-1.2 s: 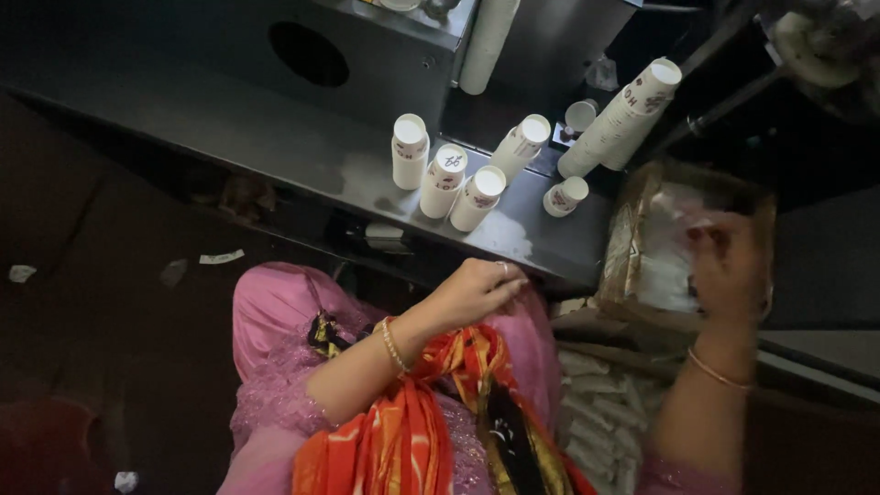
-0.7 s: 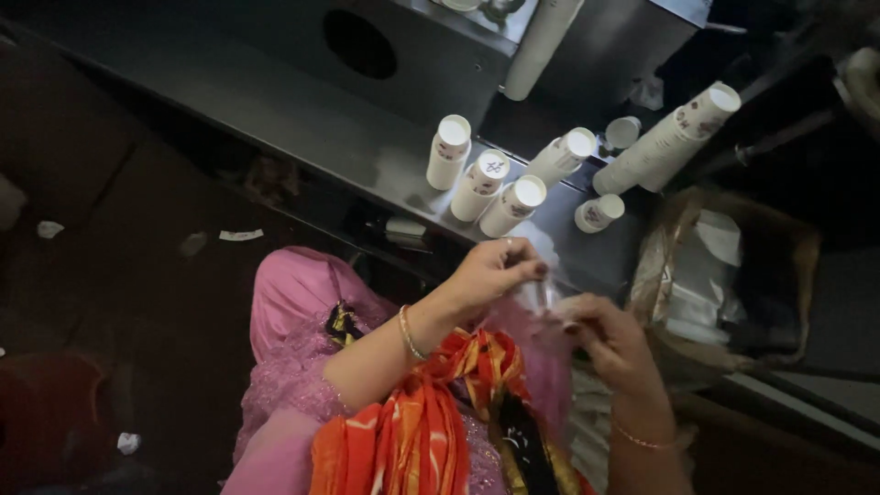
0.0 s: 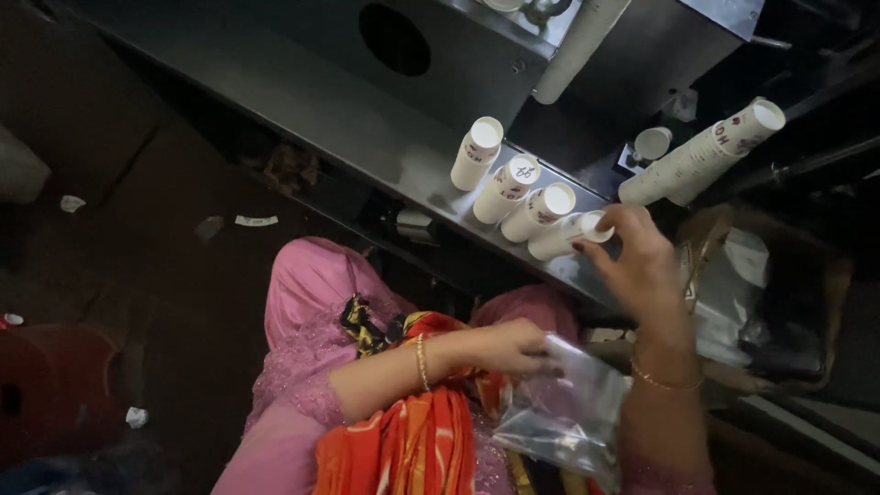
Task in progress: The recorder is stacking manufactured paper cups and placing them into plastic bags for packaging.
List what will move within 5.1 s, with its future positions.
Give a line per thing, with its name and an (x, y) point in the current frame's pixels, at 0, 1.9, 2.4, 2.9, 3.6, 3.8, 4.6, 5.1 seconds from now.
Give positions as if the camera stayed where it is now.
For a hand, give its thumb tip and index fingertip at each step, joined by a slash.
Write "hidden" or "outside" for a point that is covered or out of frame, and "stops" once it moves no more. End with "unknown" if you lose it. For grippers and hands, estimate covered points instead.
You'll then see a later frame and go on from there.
clear plastic bag: (564, 408) (571, 274) hidden hidden hidden hidden hidden hidden
stack of paper cups: (568, 235) (575, 288) hidden hidden hidden hidden hidden hidden
tall stack of paper cups: (580, 49) (580, 49) (580, 49) (580, 49) (580, 49) (580, 49) (641, 220) (611, 237)
left hand: (556, 369)/(565, 368) (537, 278)/(537, 275) (671, 323)/(678, 314) (670, 410)/(670, 398) (580, 240)/(575, 219) (576, 241)/(573, 225) (578, 272)/(573, 239) (543, 264)/(535, 255)
right hand: (581, 243)/(605, 226) (585, 272)/(586, 261) unknown

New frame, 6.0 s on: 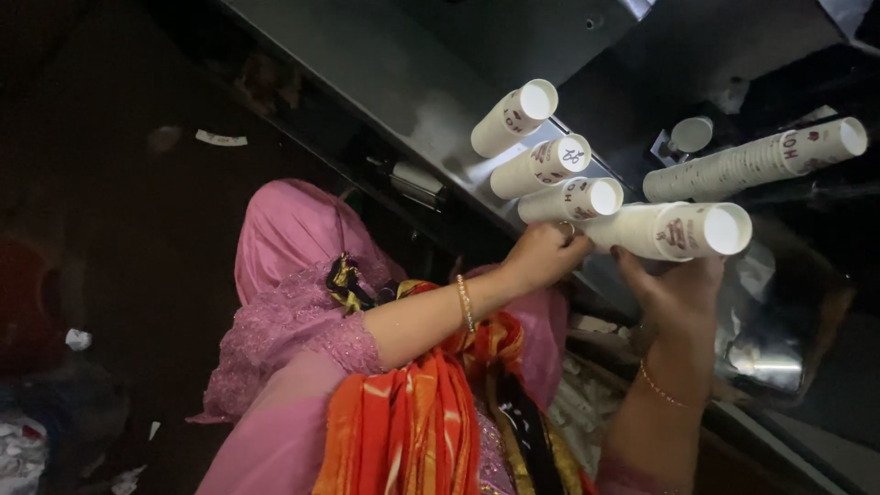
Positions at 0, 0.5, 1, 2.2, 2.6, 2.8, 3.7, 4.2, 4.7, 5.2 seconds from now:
short stack of paper cups: hidden hidden hidden (677, 220) (713, 237) stops
tall stack of paper cups: (660, 231) (713, 228) (619, 238) (648, 229) (648, 229) (648, 229) (648, 229) (648, 229) (604, 264) (576, 377)
clear plastic bag: hidden hidden hidden hidden (737, 259) (765, 264) (604, 345) (589, 371) (604, 252) (568, 359)
left hand: (590, 243)/(581, 254) (594, 263)/(581, 261) (566, 252)/(561, 245) (570, 261)/(557, 263) (560, 252)/(551, 260) (576, 264)/(566, 272) (618, 296)/(631, 287) (614, 332)/(620, 327) (560, 257)/(565, 250) (613, 276)/(620, 267)
right hand: (624, 250)/(663, 221) (668, 236)/(725, 216) (583, 255)/(601, 234) (653, 234)/(681, 224) (710, 282)/(707, 273) (759, 283)/(762, 279) (662, 327)/(644, 324) (607, 287)/(606, 294) (613, 253)/(613, 246) (608, 312)/(607, 306)

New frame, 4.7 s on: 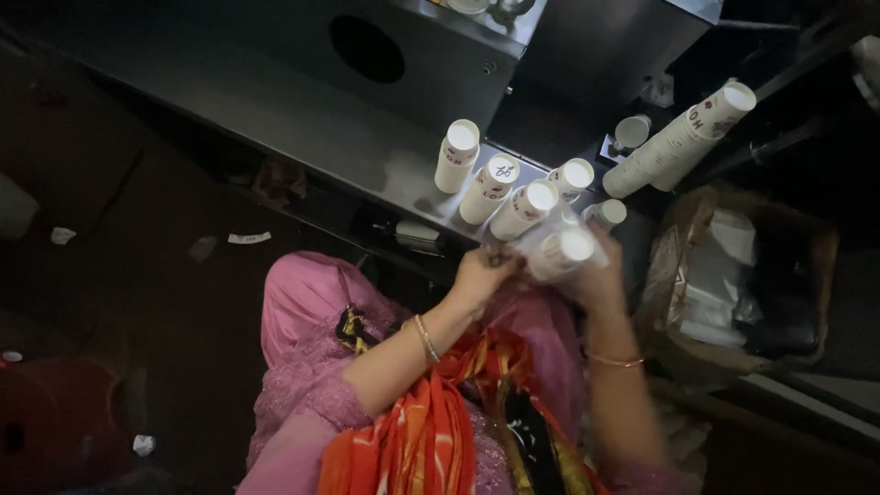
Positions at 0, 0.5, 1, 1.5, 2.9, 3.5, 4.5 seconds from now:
tall stack of paper cups: (558, 256) (531, 367) (535, 367) hidden hidden hidden hidden
stack of paper cups: (568, 180) (568, 180) (568, 180) (568, 180) (550, 229) (550, 224) (562, 238)
clear plastic bag: (561, 245) (532, 354) (533, 364) hidden hidden hidden hidden
clear plastic bag: hidden hidden hidden (700, 225) (519, 368) (538, 350) (563, 241)
left hand: (517, 261)/(521, 253) (549, 264)/(557, 254) (574, 353)/(584, 327) (556, 295)/(552, 291) (538, 317)/(530, 308) (548, 294)/(556, 280) (525, 243)/(530, 236)
right hand: (574, 244)/(573, 238) (556, 298)/(551, 293) (567, 374)/(586, 351) (685, 261)/(684, 256) (564, 234)/(582, 214) (575, 314)/(573, 315) (579, 223)/(578, 210)

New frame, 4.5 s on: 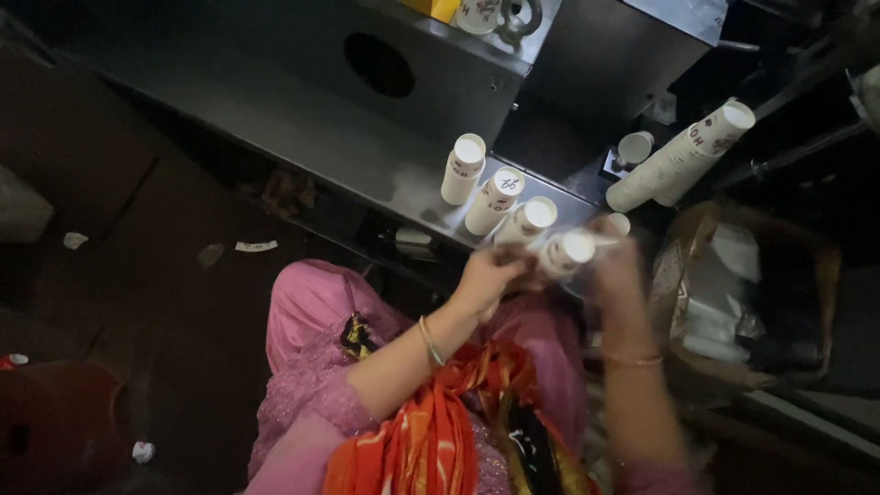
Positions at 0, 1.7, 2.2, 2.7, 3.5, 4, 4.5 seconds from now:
short stack of paper cups: (613, 227) (613, 227) (601, 223) (598, 256) (544, 231) (547, 233) (593, 255)
stack of paper cups: (463, 169) (463, 169) (474, 161) (502, 255) (530, 242) (542, 241) (575, 186)
left hand: (527, 260)/(532, 254) (516, 252)/(520, 245) (470, 194)/(459, 165) (489, 289)/(481, 254) (530, 260)/(521, 261) (547, 260)/(542, 268) (551, 276)/(541, 276)

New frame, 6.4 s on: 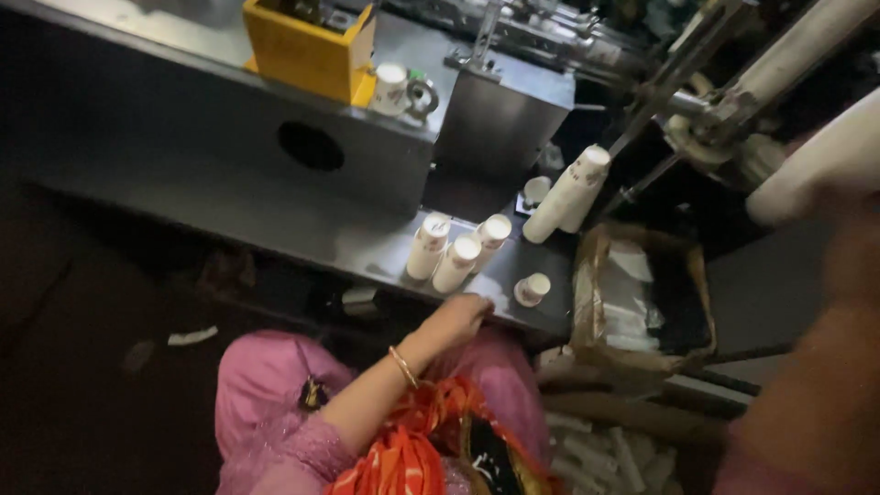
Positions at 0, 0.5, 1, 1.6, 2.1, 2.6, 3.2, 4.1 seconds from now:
long stack of paper cups: (822, 165) (514, 320) (552, 302) (527, 286) (553, 282) (528, 306) (489, 293) (498, 259)
left hand: (478, 313)/(482, 312) (464, 282)/(476, 267) (495, 335)/(489, 304) (461, 315)/(455, 322) (479, 310)/(479, 314) (467, 326)/(466, 322) (446, 319)/(443, 316) (500, 327)/(494, 324)
right hand: (742, 189)/(781, 144) (558, 375)/(560, 345) (543, 321)/(554, 275) (482, 309)/(495, 273) (498, 305)/(519, 269) (500, 325)/(528, 294) (467, 322)/(485, 292) (522, 309)/(540, 290)

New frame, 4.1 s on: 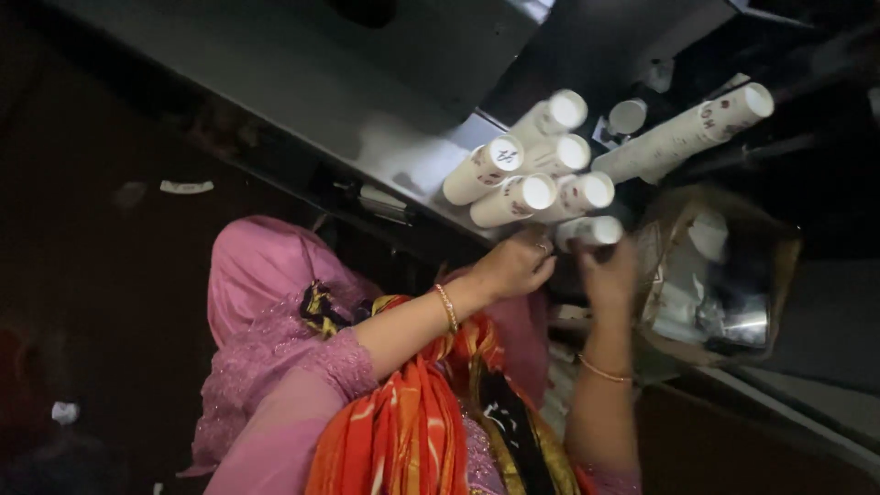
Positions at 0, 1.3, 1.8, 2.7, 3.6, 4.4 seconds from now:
stack of paper cups: hidden (674, 157) (667, 162) (692, 145) (626, 196) (616, 229)
left hand: (554, 262)/(546, 257) (544, 255)/(549, 246) (544, 255)/(549, 245) (541, 253)/(548, 241) (539, 253)/(548, 240) (574, 247)/(570, 226)
right hand: (577, 247)/(603, 231) (701, 149)/(711, 149) (703, 134)/(703, 123) (704, 149)/(725, 113) (592, 217)/(641, 187) (619, 267)/(645, 234)

